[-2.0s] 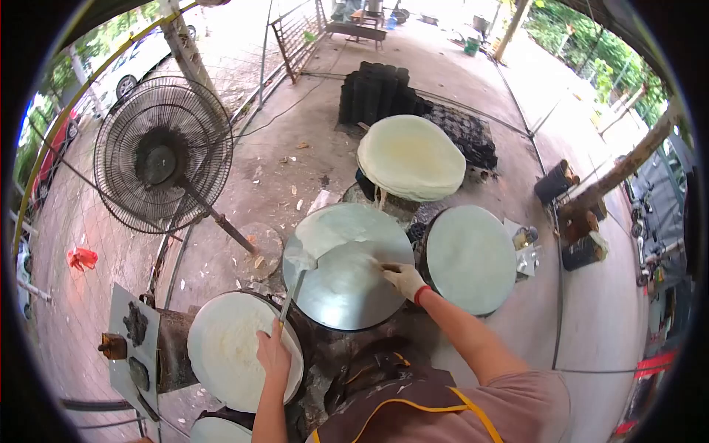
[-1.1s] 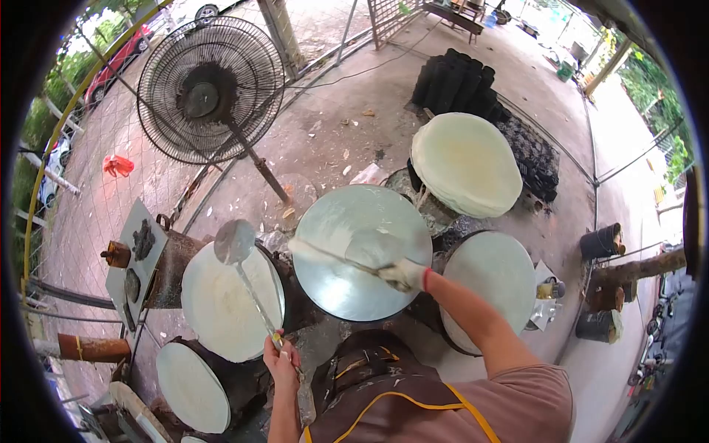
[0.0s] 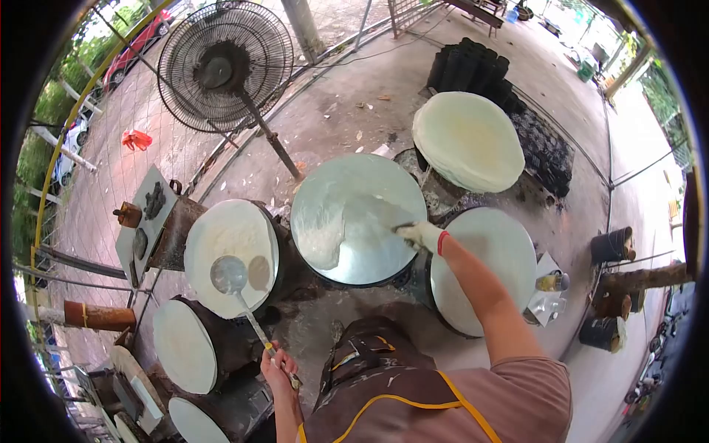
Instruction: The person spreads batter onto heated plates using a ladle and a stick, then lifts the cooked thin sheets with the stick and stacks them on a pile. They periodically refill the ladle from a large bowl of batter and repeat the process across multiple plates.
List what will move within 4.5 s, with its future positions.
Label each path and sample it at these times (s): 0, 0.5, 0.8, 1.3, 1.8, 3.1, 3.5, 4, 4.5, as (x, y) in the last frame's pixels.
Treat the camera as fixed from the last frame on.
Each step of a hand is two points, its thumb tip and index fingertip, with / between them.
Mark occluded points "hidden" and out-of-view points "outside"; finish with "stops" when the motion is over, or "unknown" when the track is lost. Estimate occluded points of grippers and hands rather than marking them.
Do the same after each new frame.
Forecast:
long-handled metal ladle: (247, 311) (219, 335) (210, 353) (218, 353) (261, 360) (292, 341) (295, 335) (301, 331) (311, 327)
long flat spreading stick with wooden handle: (388, 227) (304, 293) (308, 300) (325, 307) (379, 299) (409, 225) (398, 258) (394, 277) (417, 240)
left hand: (278, 351)/(275, 342) (239, 379)/(239, 371) (226, 391)/(226, 386) (229, 392)/(230, 385) (271, 398)/(275, 395) (292, 377)/(299, 375) (289, 367)/(295, 368) (294, 366)/(298, 363) (306, 366)/(309, 362)
right hand: (397, 231)/(401, 237) (309, 300)/(306, 295) (299, 307)/(302, 304) (321, 313)/(325, 314) (375, 307)/(375, 305) (408, 243)/(413, 236) (395, 273)/(397, 262) (391, 283)/(391, 275) (412, 250)/(412, 242)

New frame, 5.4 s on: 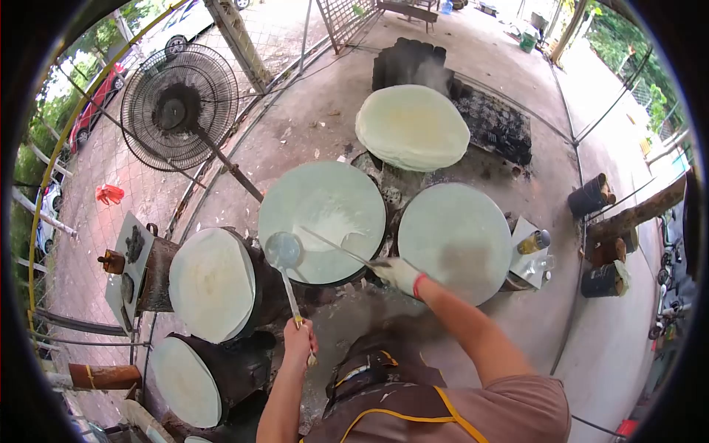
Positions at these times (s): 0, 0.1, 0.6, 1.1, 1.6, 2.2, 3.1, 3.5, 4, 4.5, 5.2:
long-handled metal ladle: (290, 288) (292, 282) (277, 293) (281, 364) (222, 428) outside (178, 430) (176, 405) (201, 379) (226, 313) (229, 408)
long flat spreading stick with wooden handle: (359, 259) (380, 265) (375, 265) (373, 249) (258, 329) (175, 350) (233, 263) (237, 258) (270, 135) (388, 126) (335, 172)
thin round cooked sheet: (186, 381) (186, 381) (186, 381) (186, 381) (186, 381) (181, 388) (197, 299) (199, 292) (222, 224) (399, 92) (394, 137)
thin round cooked sheet: (212, 285) (212, 285) (212, 285) (212, 285) (212, 285) (212, 285) hidden hidden (250, 223) (404, 102) hidden
left hand: (309, 323)/(307, 325) (314, 315)/(310, 315) (293, 342)/(296, 342) (290, 391)/(290, 397) (243, 442)/(245, 441) outside outside (191, 425)/(193, 429) (218, 398)/(220, 402) (238, 345)/(240, 356) (261, 421)/(262, 419)
right hand: (379, 269)/(373, 262) (388, 275)/(384, 272) (372, 269)/(371, 262) (374, 256)/(372, 249) (272, 350)/(274, 345) (183, 363)/(192, 354) (224, 274)/(233, 267) (234, 269)/(245, 258) (264, 162)/(268, 161) (396, 126)/(396, 124) (334, 181)/(333, 172)

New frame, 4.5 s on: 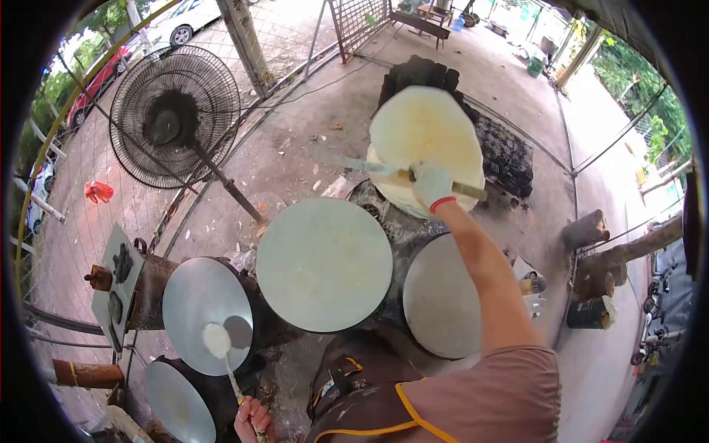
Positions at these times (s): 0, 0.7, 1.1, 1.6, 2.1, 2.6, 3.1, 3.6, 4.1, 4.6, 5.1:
long-handled metal ladle: (230, 372) outside outside outside outside outside outside outside hidden outside outside
long flat spreading stick with wooden handle: (408, 175) (345, 220) outside outside outside outside outside outside outside outside outside
thin round cooked sheet: (427, 142) (423, 165) stops
left hand: (246, 403)/(249, 414) outside outside outside outside outside outside outside outside outside outside
right hand: (416, 176)/(415, 174) (343, 230)/(341, 218) outside outside outside outside outside outside outside outside outside

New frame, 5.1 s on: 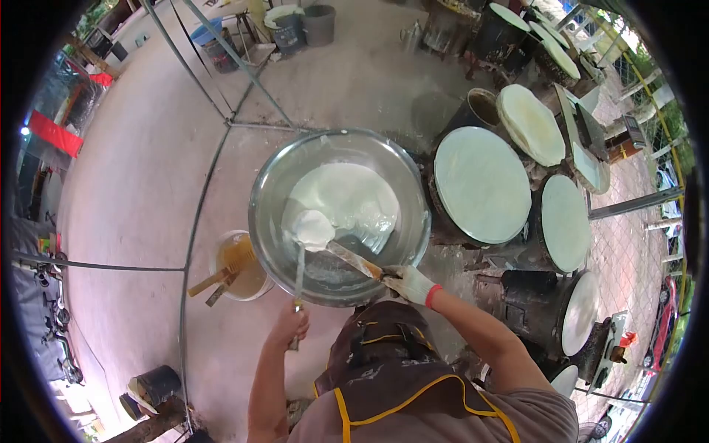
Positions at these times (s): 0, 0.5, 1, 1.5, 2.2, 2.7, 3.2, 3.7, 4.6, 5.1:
long-handled metal ladle: (301, 266) (221, 220) (393, 255) (574, 355) (582, 420) (560, 412) (574, 400) (579, 390) (584, 377) (592, 367)
long flat spreading stick with wooden handle: (369, 268) (348, 229) (444, 268) (566, 380) (530, 429) (532, 427) (549, 415) (545, 419) (561, 406) (552, 416)
left hand: (308, 313)/(303, 311) (250, 296)/(246, 287) (388, 311)/(384, 307) (551, 377)/(552, 375) (573, 418)/(574, 416) (559, 400)/(561, 399) (575, 385)/(576, 385) (583, 368)/(586, 375) (583, 363)/(587, 365) (582, 370)/(581, 369)
right hand: (385, 281)/(381, 275) (377, 256)/(366, 257) (459, 299)/(449, 296) (559, 396)/(558, 386) (522, 434)/(523, 434) (532, 424)/(527, 427) (549, 414)/(545, 411) (548, 418)/(544, 418) (557, 411)/(555, 410) (551, 416)/(549, 415)

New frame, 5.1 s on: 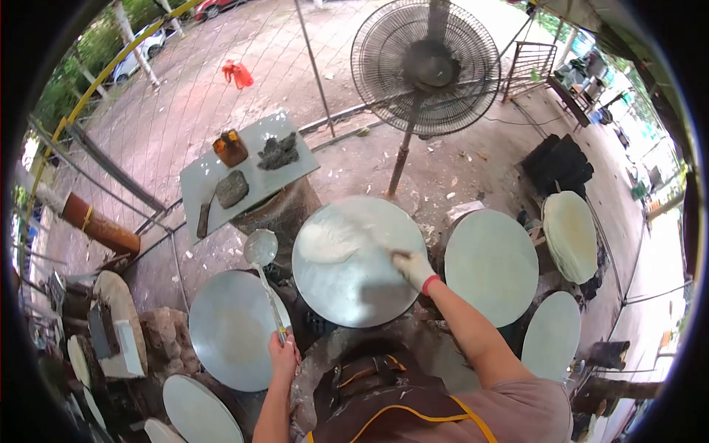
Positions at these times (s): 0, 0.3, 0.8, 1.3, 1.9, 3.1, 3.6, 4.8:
long-handled metal ladle: (269, 290) (274, 305) (310, 314) (339, 342) (343, 342) (203, 425) (246, 438) (357, 405)
long flat spreading stick with wooden handle: (385, 250) (377, 280) (393, 274) (393, 241) (409, 277) (341, 347) (360, 352) (434, 300)
left hand: (290, 333)/(290, 334) (300, 347)/(298, 347) (335, 365)/(328, 363) (363, 395)/(353, 392) (358, 395)/(347, 388) outside outside (376, 442)/(372, 431)
right hand: (388, 264)/(386, 258) (402, 279)/(397, 282) (414, 269)/(411, 273) (402, 256)/(396, 256) (417, 280)/(413, 280) (333, 353)/(334, 350) (361, 363)/(361, 359) (442, 314)/(441, 309)

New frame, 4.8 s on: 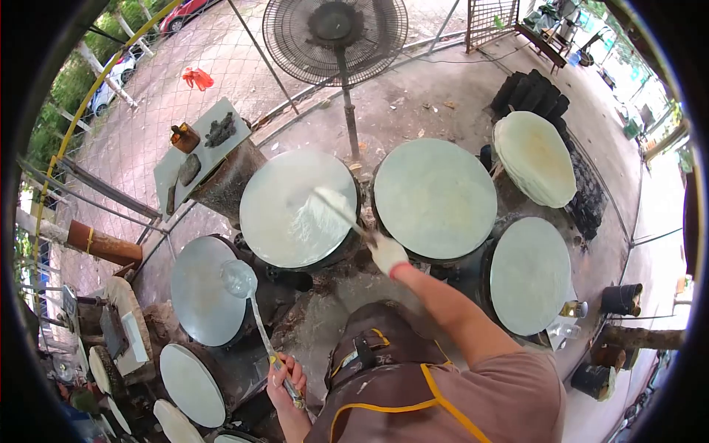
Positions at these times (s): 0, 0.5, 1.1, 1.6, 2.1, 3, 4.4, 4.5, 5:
long-handled metal ladle: (259, 323) (257, 325) (284, 307) (273, 271) (250, 266) (194, 284) (169, 305) (167, 311) (173, 329)
long flat spreading stick with wooden handle: (360, 229) (356, 243) (344, 216) (358, 234) (350, 229) (253, 269) (199, 290) (192, 287) (195, 285)
left hand: (280, 368)/(280, 356) (273, 362)/(273, 355) (290, 342)/(295, 337) (293, 299)/(290, 301) (264, 314)/(268, 313) (213, 311)/(211, 308) (177, 338)/(172, 328) (175, 343)/(169, 333) (187, 367)/(178, 355)
right hand: (370, 243)/(372, 239) (352, 247)/(353, 237) (346, 221)/(345, 216) (363, 240)/(360, 237) (356, 240)/(352, 235) (255, 279)/(258, 267) (204, 296)/(209, 289) (198, 293)/(203, 289) (201, 291)/(206, 284)

